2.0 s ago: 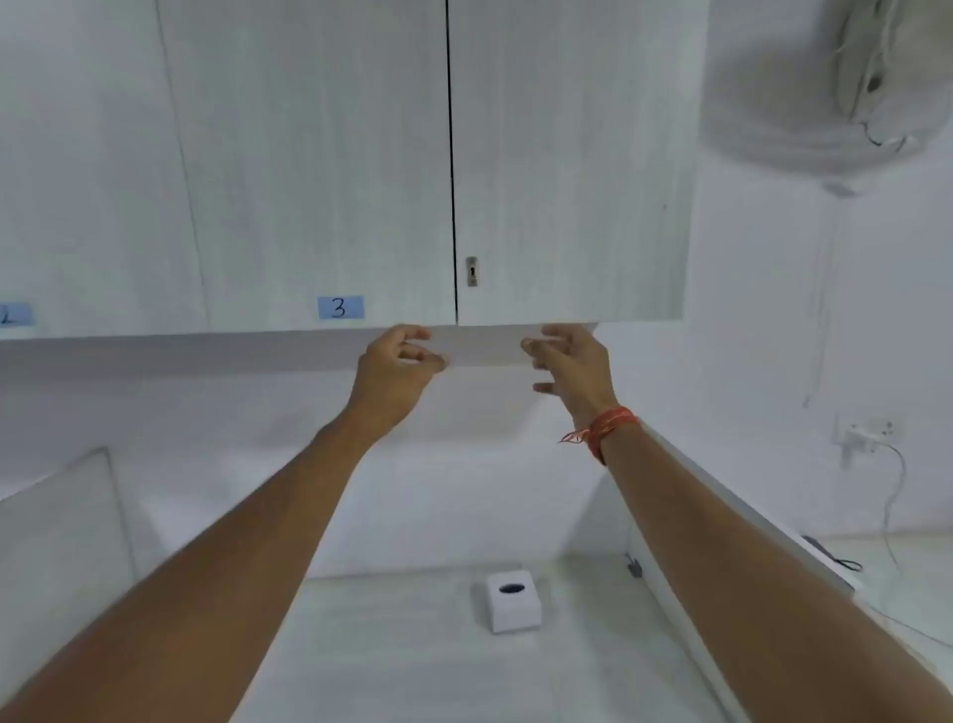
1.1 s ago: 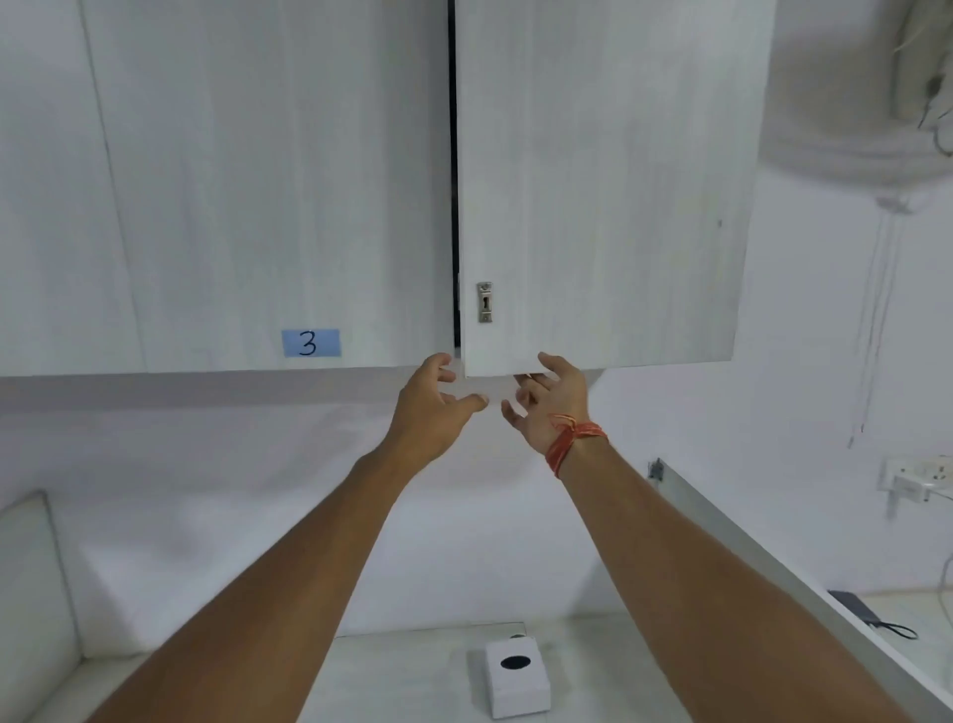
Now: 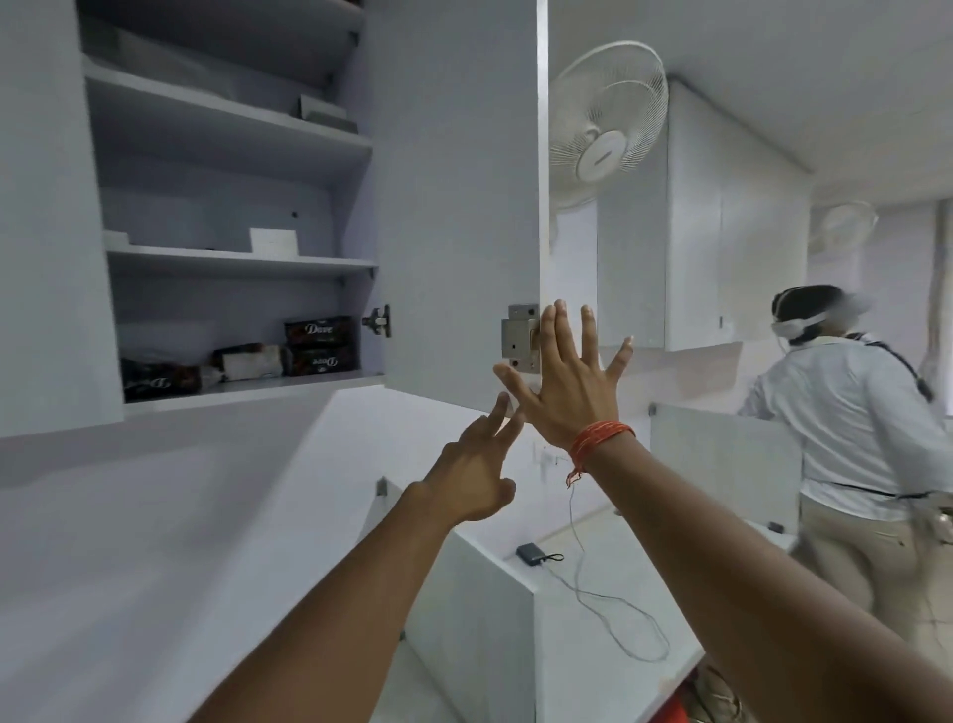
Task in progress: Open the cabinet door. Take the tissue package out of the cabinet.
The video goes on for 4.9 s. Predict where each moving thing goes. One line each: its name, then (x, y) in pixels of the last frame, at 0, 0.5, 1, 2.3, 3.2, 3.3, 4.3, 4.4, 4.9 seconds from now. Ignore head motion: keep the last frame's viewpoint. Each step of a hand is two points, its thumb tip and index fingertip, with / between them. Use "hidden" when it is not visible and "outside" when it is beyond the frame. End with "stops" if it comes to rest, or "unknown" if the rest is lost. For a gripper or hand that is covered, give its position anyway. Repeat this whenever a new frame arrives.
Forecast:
cabinet door with keyhole lock: (454, 194) (454, 253) (454, 253) (454, 253) (454, 253) (454, 253) (454, 253) (454, 253) hidden
cabinet door with blue 3 label: (49, 216) (49, 216) outside hidden hidden hidden hidden hidden hidden
clear and black plastic tissue package: (161, 379) (161, 379) (161, 379) (161, 379) (161, 379) (161, 379) (70, 456) (88, 513) outside
stack of white tissues: hidden hidden hidden hidden hidden hidden (53, 451) (73, 506) outside
left hand: (513, 481)/(524, 394) (421, 454)/(412, 395) (51, 456)/(33, 377) unknown
right hand: (499, 365)/(547, 306) (384, 377)/(404, 319) (102, 371)/(104, 377) unknown

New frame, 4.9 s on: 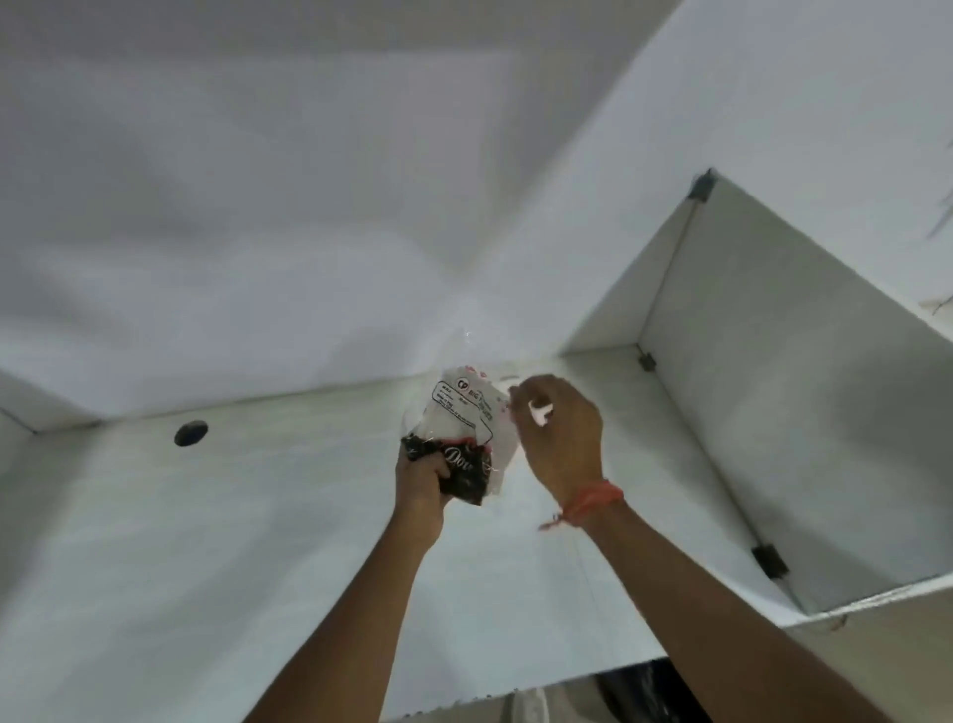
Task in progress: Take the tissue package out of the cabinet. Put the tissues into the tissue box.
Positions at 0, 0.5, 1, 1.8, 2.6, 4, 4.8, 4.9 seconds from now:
clear and black plastic tissue package: (459, 432) (463, 461) (406, 463) (309, 460) stops
stack of white tissues: (465, 420) (470, 458) (502, 408) (480, 501) (480, 501) (477, 490) (476, 469) (484, 476)
white plastic tissue box: (509, 411) (509, 411) (509, 411) (509, 411) (491, 438) (544, 464) (507, 487) (506, 499)
gray square tissue box base: hidden hidden hidden hidden (466, 432) (393, 482) stops
left hand: (447, 478)/(442, 430) (441, 495)/(455, 456) (371, 483)/(369, 471) (457, 453)/(458, 434) (468, 425)/(470, 426) (482, 495)/(470, 495) (490, 476)/(483, 467) (495, 478)/(484, 473)
right hand: (511, 393)/(512, 403) (475, 447)/(495, 453) (508, 410)/(509, 403) (501, 439)/(505, 410) (484, 390)/(481, 418) (560, 427)/(542, 447) (506, 447)/(502, 454) (509, 468)/(509, 460)

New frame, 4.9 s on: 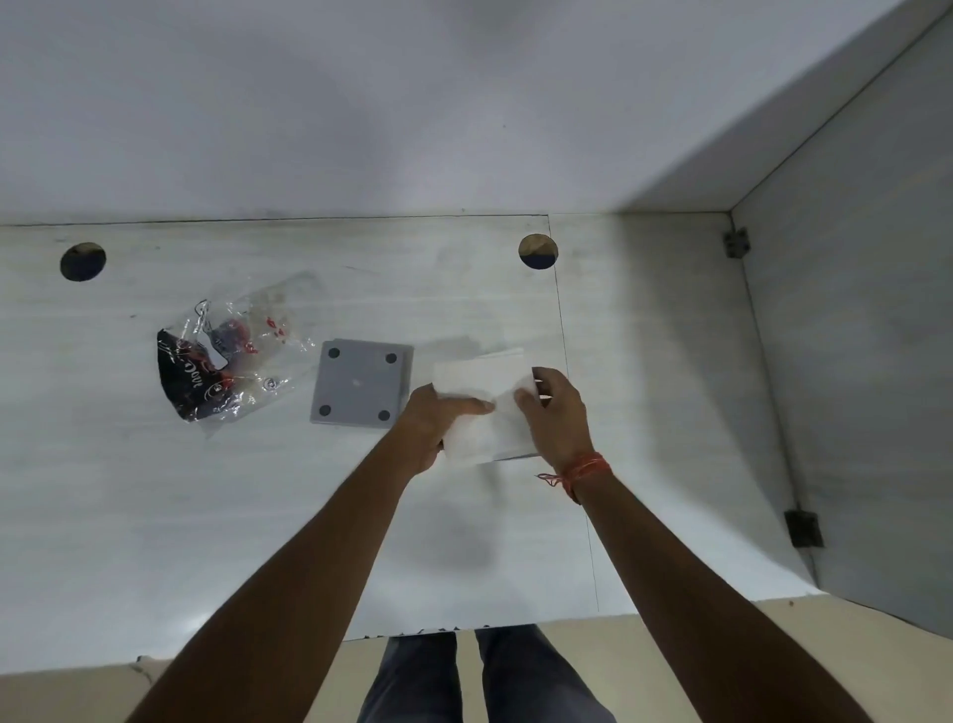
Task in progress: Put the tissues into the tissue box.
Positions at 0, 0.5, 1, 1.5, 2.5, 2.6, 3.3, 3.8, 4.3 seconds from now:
stack of white tissues: (485, 405) (499, 417) (507, 420) (504, 416) hidden hidden hidden hidden (474, 327)
white plastic tissue box: (514, 420) (514, 420) (514, 420) (514, 420) (514, 420) (514, 420) (514, 420) (515, 424) (475, 343)
gray square tissue box base: (360, 383) (360, 383) (360, 383) (360, 383) (512, 394) (525, 405) (513, 418) (516, 419) hidden
left hand: (500, 413)/(486, 392) (471, 397)/(455, 410) (489, 395)/(461, 366) (487, 436)/(487, 399) (541, 438)/(477, 384) (532, 439)/(484, 387) (480, 426)/(477, 414) (491, 422)/(486, 425) (432, 324)/(447, 331)
right hand: (521, 392)/(523, 376) (537, 405)/(551, 394) (532, 425)/(551, 392) (511, 447)/(508, 405) (552, 394)/(548, 394) (561, 400)/(562, 401) (555, 411)/(553, 424) (545, 421)/(544, 414) (520, 354)/(520, 357)

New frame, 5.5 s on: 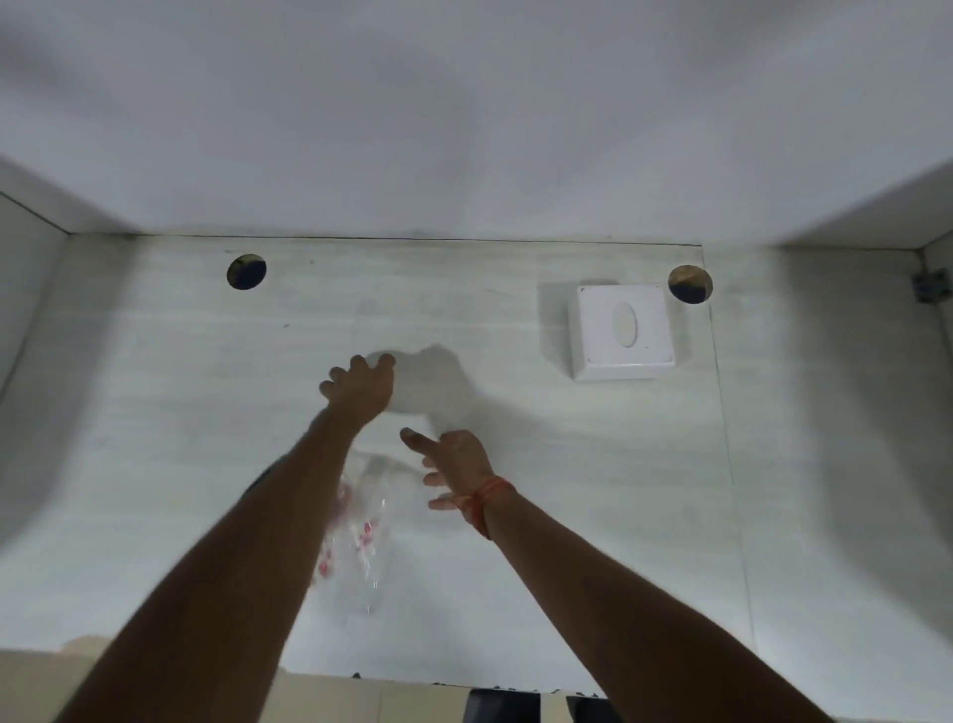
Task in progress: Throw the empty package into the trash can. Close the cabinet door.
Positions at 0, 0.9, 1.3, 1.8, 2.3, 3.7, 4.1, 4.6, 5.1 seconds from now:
clear and black plastic tissue package: (343, 525) (360, 555) (389, 578) (489, 667) outside outside outside (769, 643) hidden
left hand: (382, 358)/(364, 368) (332, 592)/(311, 588) (375, 594)/(333, 588) (419, 700)/outside outside outside (800, 701)/(811, 693) (763, 650)/(758, 630) outside
right hand: (397, 431)/(433, 442) (392, 591)/(407, 579) (428, 567)/(433, 544) (562, 642)/(562, 630) outside outside outside (772, 675)/(785, 657) outside

